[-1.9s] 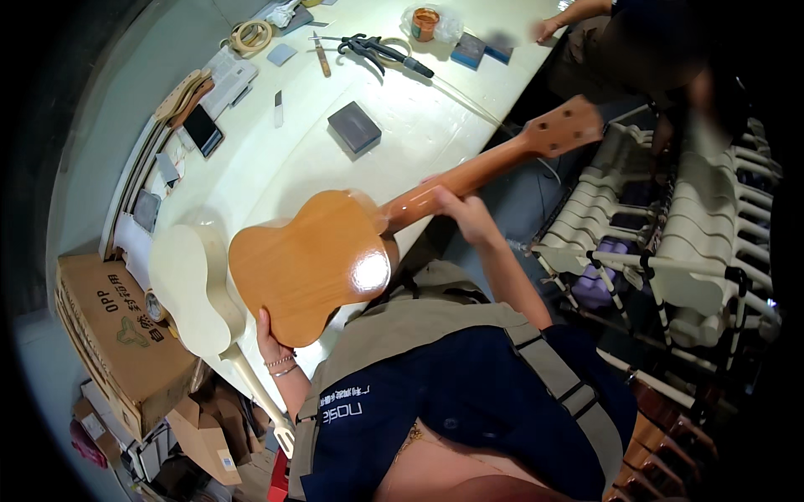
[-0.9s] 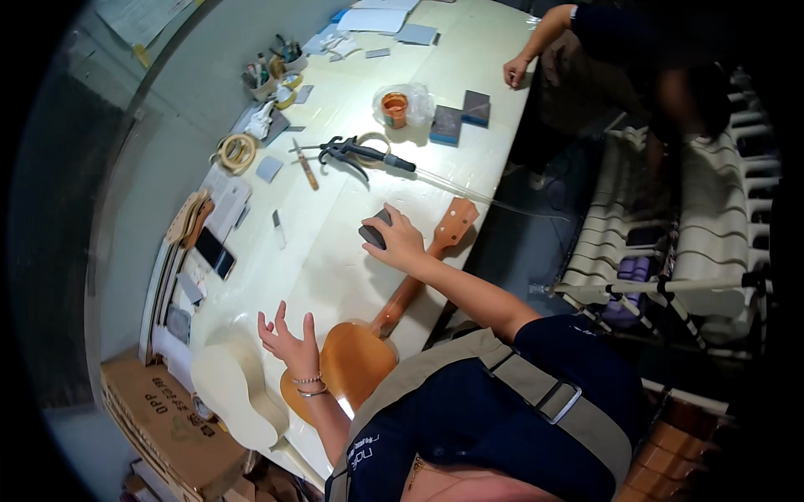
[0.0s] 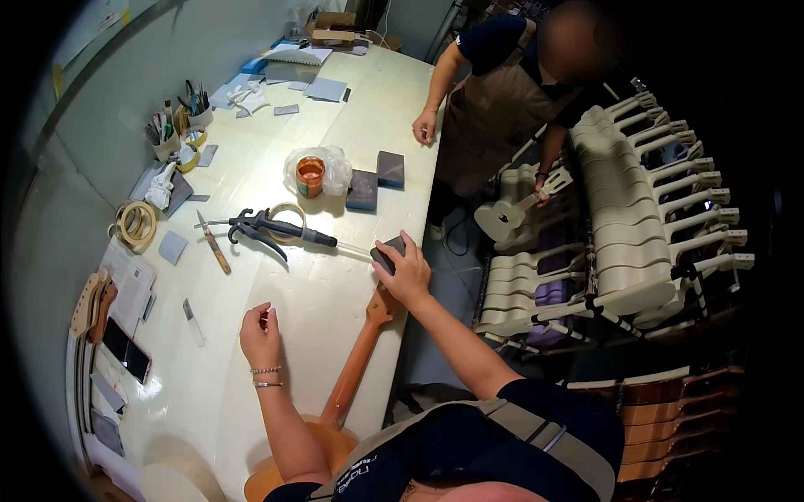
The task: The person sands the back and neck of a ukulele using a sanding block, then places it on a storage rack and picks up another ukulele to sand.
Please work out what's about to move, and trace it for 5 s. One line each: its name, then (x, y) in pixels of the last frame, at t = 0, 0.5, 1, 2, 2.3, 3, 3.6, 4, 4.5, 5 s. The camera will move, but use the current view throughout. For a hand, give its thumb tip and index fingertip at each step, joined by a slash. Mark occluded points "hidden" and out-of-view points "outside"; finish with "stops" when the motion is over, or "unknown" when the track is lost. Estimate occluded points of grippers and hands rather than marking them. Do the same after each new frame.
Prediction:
dark gray sanding block: (391, 255) (394, 255) (400, 252) (389, 292) (394, 253) (394, 244) (387, 295) (399, 286) (403, 276) (390, 317)
right hand: (378, 265)/(379, 245) (380, 264)/(383, 244) (385, 259)/(387, 242) (373, 293)/(372, 280) (377, 273)/(377, 259) (379, 258)/(381, 243) (379, 310)/(377, 295) (383, 300)/(385, 282) (385, 289)/(391, 271) (375, 321)/(376, 304)

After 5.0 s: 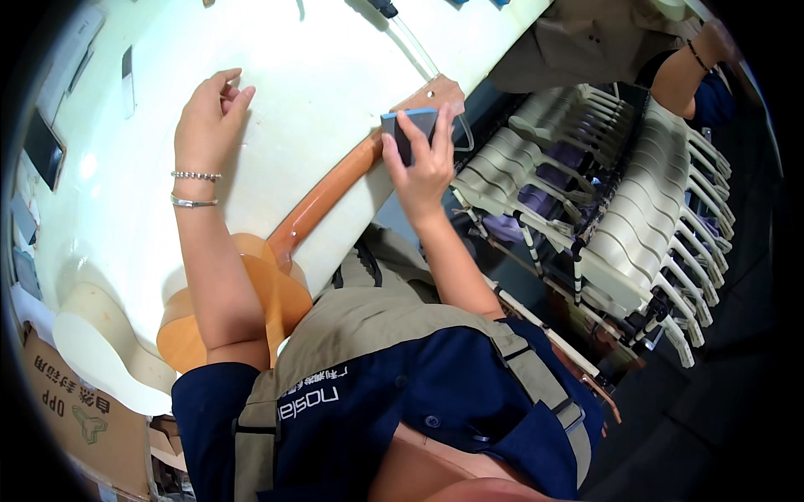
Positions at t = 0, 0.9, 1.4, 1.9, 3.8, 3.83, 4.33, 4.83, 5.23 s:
orange wooden ukulele with reddish neck: (271, 276) (271, 276) (271, 276) (271, 276) (271, 276) (271, 276) (232, 259) (332, 240) (452, 342)
dark gray sanding block: (411, 133) (457, 72) (425, 76) (413, 65) (288, 95) stops
left hand: (249, 89)/(237, 73) (252, 87)/(239, 72) (252, 90)/(239, 74) (252, 89)/(239, 74) (195, 149)/(170, 123) (184, 171)/(157, 145) (149, 291)/(113, 292) (274, 227)/(223, 177) (429, 287)/(431, 267)
right hand: (391, 130)/(405, 109) (429, 72)/(448, 57) (402, 71)/(419, 54) (387, 71)/(399, 62) (263, 160)/(271, 120) (266, 174)/(272, 133) (376, 147)/(423, 161) (469, 273)/(468, 263) (496, 413)/(491, 409)

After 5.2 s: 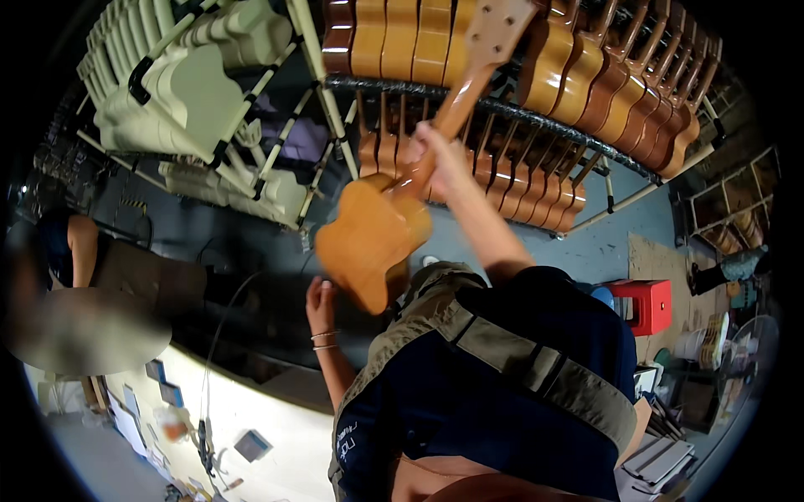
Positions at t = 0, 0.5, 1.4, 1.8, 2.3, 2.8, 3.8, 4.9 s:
orange wooden ukulele with reddish neck: (381, 223) (541, 97) (515, 94) (515, 94) hidden hidden hidden hidden
honey wooden ukulele with light neck: (462, 31) (462, 31) (472, 30) (475, 35) (316, 224) (274, 396) (300, 459) (300, 459)
dark gray sanding block: (253, 446) (253, 446) (253, 446) (253, 446) (253, 446) (253, 446) (252, 446) (184, 386)
left hand: (330, 288)/(322, 283) (370, 319)/(374, 324) (401, 253)/(403, 260) (383, 308)/(386, 314) (333, 316)/(343, 308) (338, 442)/(332, 423) outside (251, 469)/(252, 472)
right hand: (427, 130)/(428, 139) (594, 9)/(591, 18) outside outside (350, 109)/(337, 102) (180, 342)/(175, 359) (261, 450)/(245, 449) (195, 389)/(186, 391)

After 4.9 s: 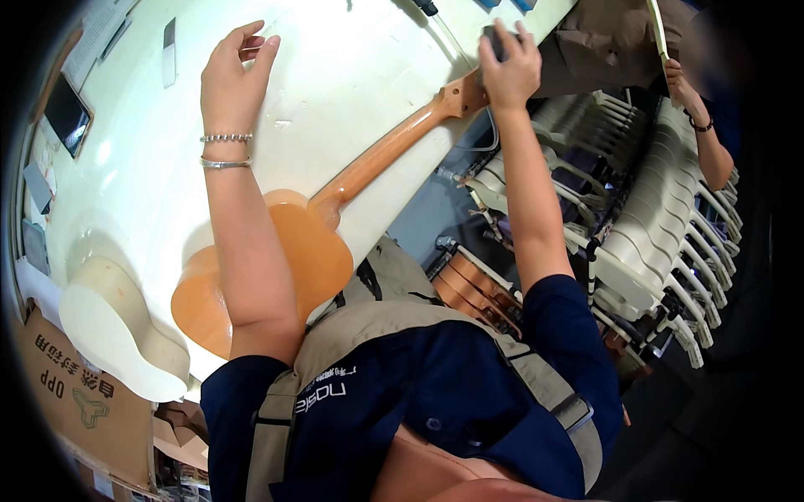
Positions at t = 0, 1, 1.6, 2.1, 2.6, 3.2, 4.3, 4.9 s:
dark gray sanding block: (500, 44) (476, 100) (475, 99) (469, 92) (509, 40) (457, 45) (489, 78) (441, 88)
left hand: (274, 40)/(258, 27) (279, 45)/(261, 31) (288, 50)/(270, 35) (292, 52)/(273, 37) (296, 52)/(275, 36) (297, 55)/(274, 38) (293, 54)/(272, 38) (297, 61)/(278, 44)
right hand: (475, 46)/(486, 28) (466, 94)/(476, 77) (456, 99)/(469, 81) (452, 86)/(464, 67) (491, 33)/(506, 22) (445, 40)/(459, 26) (473, 75)/(483, 58) (434, 80)/(445, 60)

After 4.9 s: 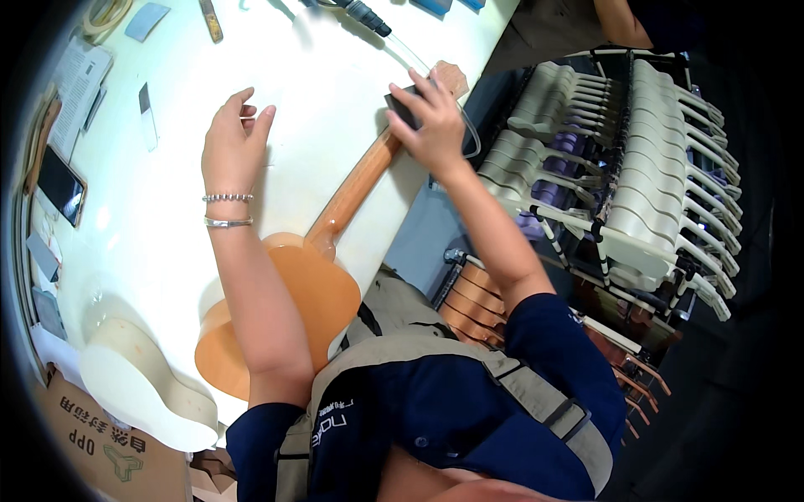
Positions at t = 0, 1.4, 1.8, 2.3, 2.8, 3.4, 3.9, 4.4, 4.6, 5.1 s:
honey wooden ukulele with light neck: (309, 279) (309, 279) (293, 284) (389, 312) (527, 388) (544, 441) (553, 420) (554, 416) (554, 416) hidden
honey wooden ukulele: hidden hidden hidden hidden (573, 392) (573, 392) (573, 392) (573, 392) (571, 395) (576, 418)
dark gray sanding block: (412, 105) (345, 167) stops
left hand: (269, 106)/(249, 92) (192, 297)/(189, 310) (194, 282)/(167, 285) (299, 264)/(239, 228) (502, 321)/(505, 301) (414, 265)/(415, 258) (397, 251)/(393, 244) (390, 253)/(382, 249) (387, 256)/(378, 254) (385, 262)/(375, 263)
right hand: (405, 99)/(411, 77) (364, 113)/(427, 118) (387, 119)/(407, 126) (496, 273)/(486, 275) (557, 433)/(552, 425) (563, 480)/(563, 475) (581, 433)/(582, 447) (597, 396)/(597, 397) (603, 397)/(602, 395) (606, 418)/(607, 419)

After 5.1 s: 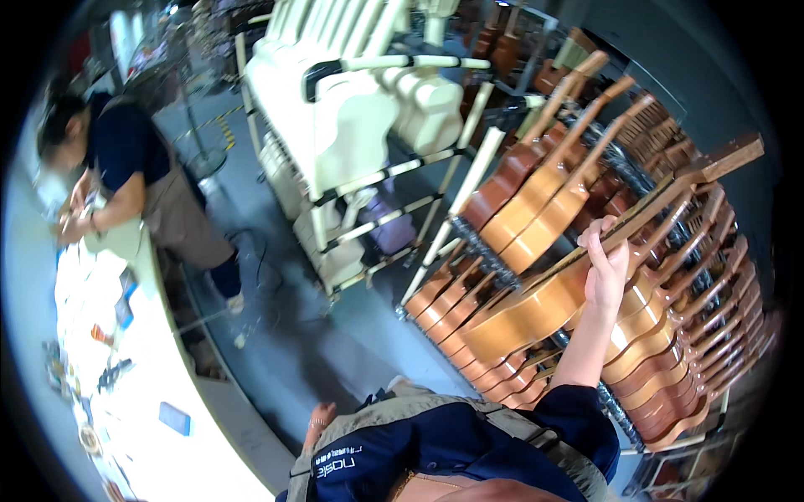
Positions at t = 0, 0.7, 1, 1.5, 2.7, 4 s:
honey wooden ukulele: (546, 305) (230, 468) (248, 501) (240, 500) outside outside
dark gray sanding block: (175, 418) (175, 418) (175, 418) (175, 418) (177, 449) (179, 448)
left hand: (329, 404)/(329, 411) outside outside outside outside unknown
right hand: (586, 231)/(594, 224) (217, 389)/(225, 399) (215, 442)/(233, 448) (195, 445)/(190, 454) (185, 454)/(166, 451) (190, 455)/(171, 453)

